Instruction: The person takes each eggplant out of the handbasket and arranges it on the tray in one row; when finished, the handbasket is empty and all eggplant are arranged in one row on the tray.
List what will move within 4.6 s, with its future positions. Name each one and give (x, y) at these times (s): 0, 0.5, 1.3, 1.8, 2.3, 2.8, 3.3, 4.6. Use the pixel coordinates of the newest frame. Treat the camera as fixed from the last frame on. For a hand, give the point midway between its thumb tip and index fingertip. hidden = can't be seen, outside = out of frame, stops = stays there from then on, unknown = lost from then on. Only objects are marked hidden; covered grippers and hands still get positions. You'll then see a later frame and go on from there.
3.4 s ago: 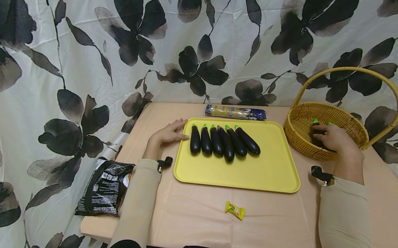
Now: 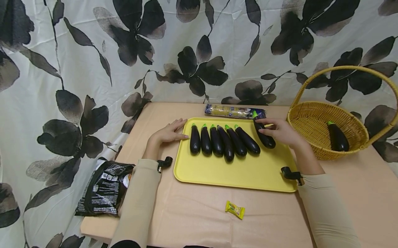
dark purple eggplant with green stem: (263, 132) (260, 136) (260, 139) stops
right hand: (257, 126) (254, 129) (251, 133) (252, 134) (252, 134) (253, 134) (252, 133) (302, 104)

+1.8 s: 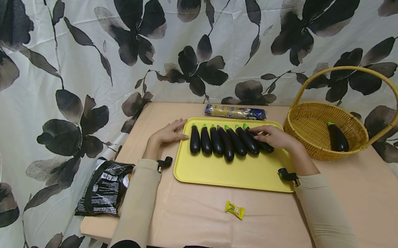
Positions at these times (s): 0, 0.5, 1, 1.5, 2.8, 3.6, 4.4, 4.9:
dark purple eggplant with green stem: (338, 137) (338, 137) (338, 137) (338, 137) (338, 137) (338, 137) (332, 136) (326, 137)
right hand: (252, 134) (252, 134) (253, 134) (252, 133) (302, 104) (321, 111) (325, 121) (324, 125)

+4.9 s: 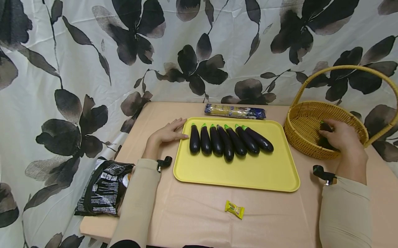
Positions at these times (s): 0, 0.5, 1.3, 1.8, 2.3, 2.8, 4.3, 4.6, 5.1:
dark purple eggplant with green stem: (326, 136) (321, 135) (320, 133) (323, 129) (323, 121) (321, 114) (279, 122) (276, 126) (272, 130)
right hand: (324, 124) (318, 127) (317, 128) (320, 122) (323, 113) (321, 107) (276, 118) (272, 122) (267, 125)

